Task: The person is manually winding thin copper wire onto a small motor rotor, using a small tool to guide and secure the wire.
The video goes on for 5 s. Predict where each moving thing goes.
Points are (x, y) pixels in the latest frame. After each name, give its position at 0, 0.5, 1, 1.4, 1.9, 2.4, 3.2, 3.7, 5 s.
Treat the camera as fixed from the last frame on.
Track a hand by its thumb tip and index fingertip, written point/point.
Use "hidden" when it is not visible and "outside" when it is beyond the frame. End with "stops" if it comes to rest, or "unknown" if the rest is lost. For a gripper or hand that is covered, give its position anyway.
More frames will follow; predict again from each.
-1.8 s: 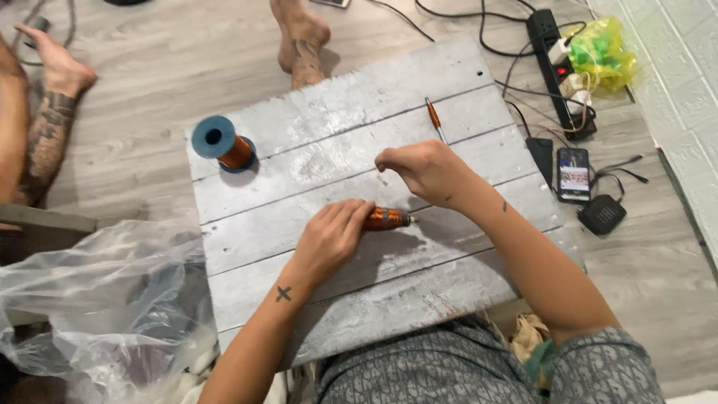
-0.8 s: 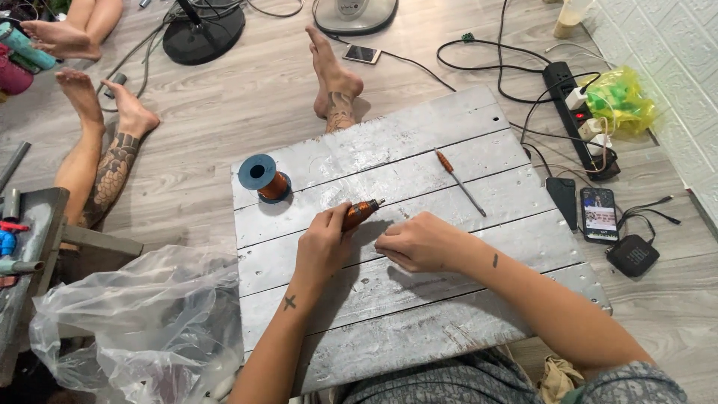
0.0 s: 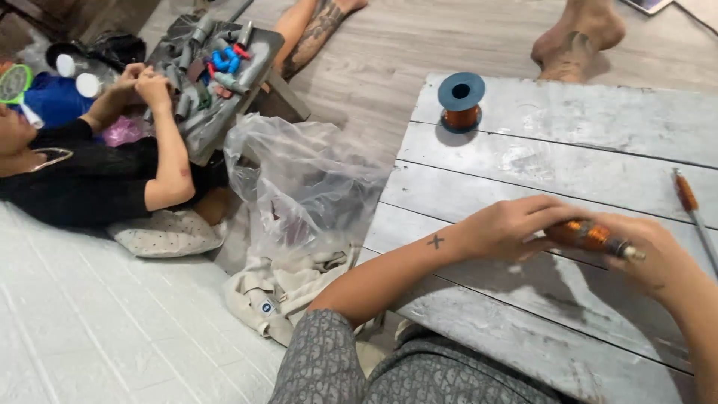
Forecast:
copper-wound motor rotor: (581, 236) (552, 215) (571, 261) (516, 184) (512, 197) (551, 252) (511, 176) (554, 250) (552, 248)
orange and silver pen-like tool: (698, 219) (594, 271) (605, 249) (648, 223) (623, 212) (637, 239) (602, 224) (627, 234) hidden
left hand: (551, 246)/(583, 215) (535, 215)/(550, 190) (546, 257)/(580, 239) (525, 208)/(529, 167) (496, 195)/(511, 180) (539, 242)/(560, 226) (503, 185)/(511, 159) (538, 237)/(559, 230) (535, 236)/(552, 228)
right hand: (614, 266)/(585, 221) (596, 231)/(581, 223) (613, 225)/(594, 214) (548, 224)/(544, 224) (551, 229)/(547, 240) (594, 195)/(584, 201) (530, 246)/(534, 251) (594, 213)/(590, 220) (589, 229)/(579, 233)

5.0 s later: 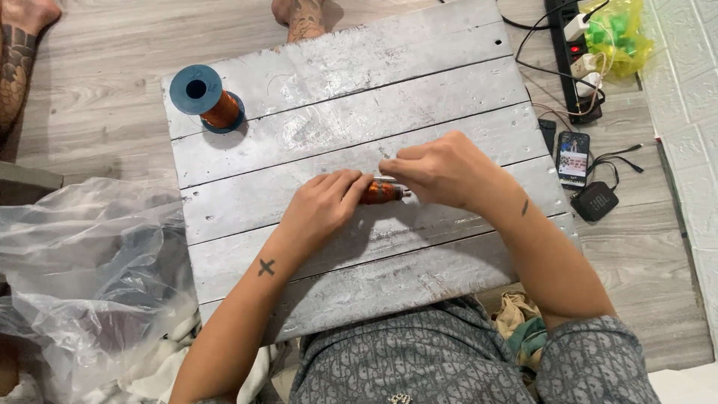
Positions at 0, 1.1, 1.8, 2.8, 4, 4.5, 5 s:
copper-wound motor rotor: (377, 192) (351, 173) (365, 187) (380, 209) (375, 214) (347, 176) (319, 147)
orange and silver pen-like tool: hidden (375, 197) (389, 198) (423, 184) (439, 197) (435, 207) (414, 179)
left hand: (360, 188)/(369, 175) (338, 174)/(343, 156) (360, 194)/(360, 164) (368, 199)/(377, 184) (361, 208)/(372, 193) (346, 189)/(337, 157) (318, 158)/(304, 134)
right hand: (393, 163)/(389, 170) (385, 182)/(388, 188) (381, 168)/(366, 167) (388, 141)/(375, 149) (388, 150)/(378, 158) (371, 175)/(369, 178) (369, 205)/(366, 203)

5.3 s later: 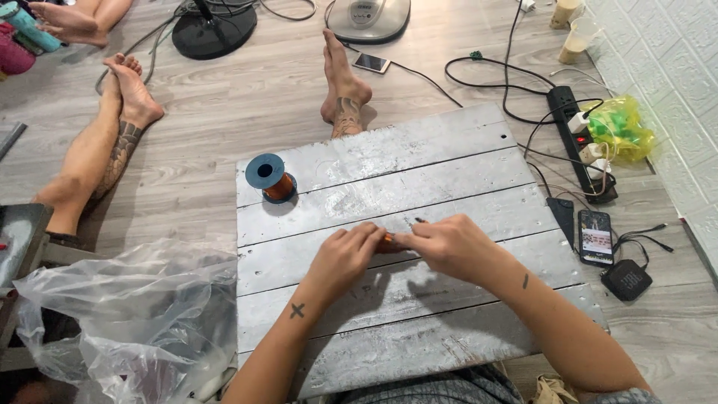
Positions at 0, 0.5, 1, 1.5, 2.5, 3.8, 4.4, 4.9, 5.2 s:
copper-wound motor rotor: (387, 241) (404, 262) (414, 278) (401, 268) (340, 208) (392, 251) (360, 221) (362, 222) (354, 216)
orange and silver pen-like tool: (423, 222) (439, 195) (458, 202) (443, 203) (441, 235) (439, 213) stops
left hand: (379, 244)/(384, 227) (393, 256)/(400, 247) (402, 269)/(408, 264) (388, 259)/(398, 249) (342, 221)/(329, 195) (386, 249)/(390, 232) (370, 233)/(362, 202) (371, 238)/(362, 208) (362, 230)/(355, 202)
right hand: (412, 237)/(396, 239) (414, 217)/(413, 218) (427, 195)/(427, 196) (422, 191)/(421, 192) (385, 255)/(380, 257) (405, 210)/(393, 216) (397, 228)/(389, 198) (391, 214)/(388, 213) (388, 216)/(387, 218)

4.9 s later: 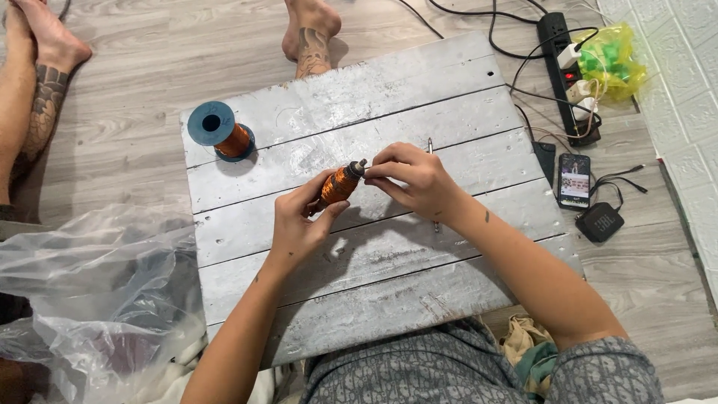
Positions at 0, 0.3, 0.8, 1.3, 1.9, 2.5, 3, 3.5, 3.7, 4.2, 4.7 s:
copper-wound motor rotor: (339, 185) (329, 178) (334, 180) (333, 177) (331, 179) (307, 166) (292, 162) (351, 192) (370, 213) (351, 208) (319, 178)
orange and silver pen-like tool: (433, 185) (433, 185) (433, 185) (433, 185) (433, 185) (413, 179) (412, 174) (394, 188) (395, 170) (392, 165) (391, 190)
left hand: (349, 203)/(338, 169) (339, 194)/(330, 163) (346, 192)/(329, 162) (345, 191)/(330, 161) (340, 195)/(329, 163) (319, 180)/(300, 157) (302, 175)/(280, 151) (338, 196)/(348, 177) (356, 209)/(369, 195) (347, 209)/(343, 188) (318, 194)/(306, 161)
right hand: (371, 175)/(368, 174) (367, 178)/(366, 181) (364, 185)/(363, 188) (367, 179)/(366, 183) (389, 165)/(374, 149) (371, 213)/(377, 211) (381, 211)/(385, 213) (389, 196)/(359, 198) (398, 168)/(378, 166) (385, 188)/(359, 182) (376, 223)/(368, 227)

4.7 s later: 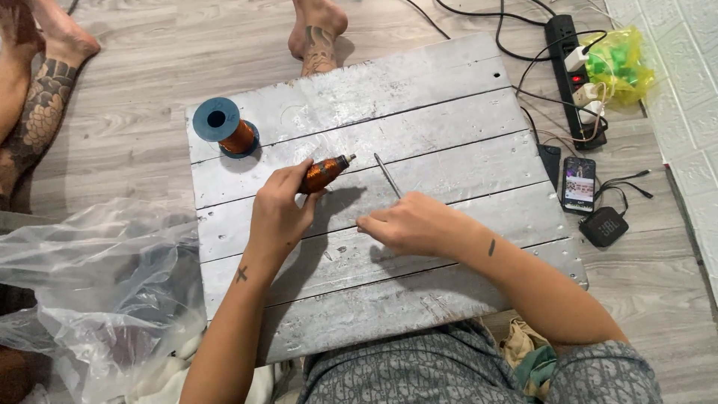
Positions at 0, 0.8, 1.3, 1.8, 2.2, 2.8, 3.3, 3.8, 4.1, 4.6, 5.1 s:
copper-wound motor rotor: (322, 174) (372, 217) (336, 184) (342, 183) (354, 193) (387, 238) (309, 166) (348, 198) (367, 221) (320, 173) (372, 205)
orange and silver pen-like tool: (395, 187) (393, 171) (392, 181) (381, 206) (387, 206) (401, 219) (419, 196) (355, 241) stops
left hand: (321, 190)/(310, 158) (365, 214)/(370, 198) (341, 196)/(329, 168) (334, 190)/(332, 169) (343, 191)/(351, 177) (381, 230)/(388, 210) (315, 179)/(302, 150) (343, 198)/(350, 180) (356, 215)/(368, 196) (320, 182)/(314, 153) (360, 203)/(369, 189)
right hand: (378, 220)/(370, 225) (394, 158)/(385, 162) (373, 215)/(366, 212) (381, 252)/(388, 252) (392, 185)/(386, 192) (398, 172)/(384, 172) (362, 214)/(361, 211) (380, 193)/(359, 198) (384, 165)/(376, 173) (353, 237)/(349, 241) (389, 184)/(377, 190)

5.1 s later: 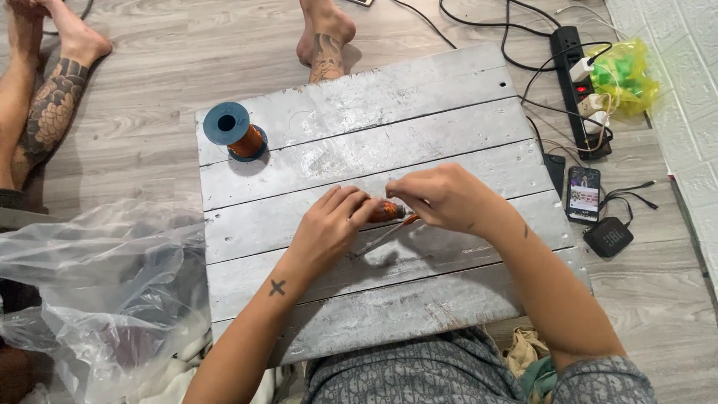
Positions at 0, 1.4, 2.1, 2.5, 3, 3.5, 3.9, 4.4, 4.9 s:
copper-wound motor rotor: (381, 210) (391, 227) (349, 187) (306, 168) (226, 147) (152, 145) (133, 148) (218, 146) (308, 171)
orange and silver pen-like tool: (384, 237) (425, 242) (401, 231) (388, 229) (411, 180) (450, 145) (460, 140) (463, 158) (470, 160)
left hand: (369, 208)/(379, 194) (385, 223)/(403, 214) (352, 195)/(346, 167) (322, 176)/(303, 146) (248, 157)/(216, 133) (176, 148)/(138, 128) (164, 149)/(138, 134) (239, 160)/(209, 131) (321, 187)/(309, 154)
right hand: (399, 189)/(388, 195) (409, 190)/(405, 201) (382, 184)/(381, 188) (375, 219)/(373, 185) (396, 187)/(380, 176) (428, 144)/(424, 139) (446, 131)/(439, 124) (444, 146)/(451, 133) (342, 205)/(332, 183)

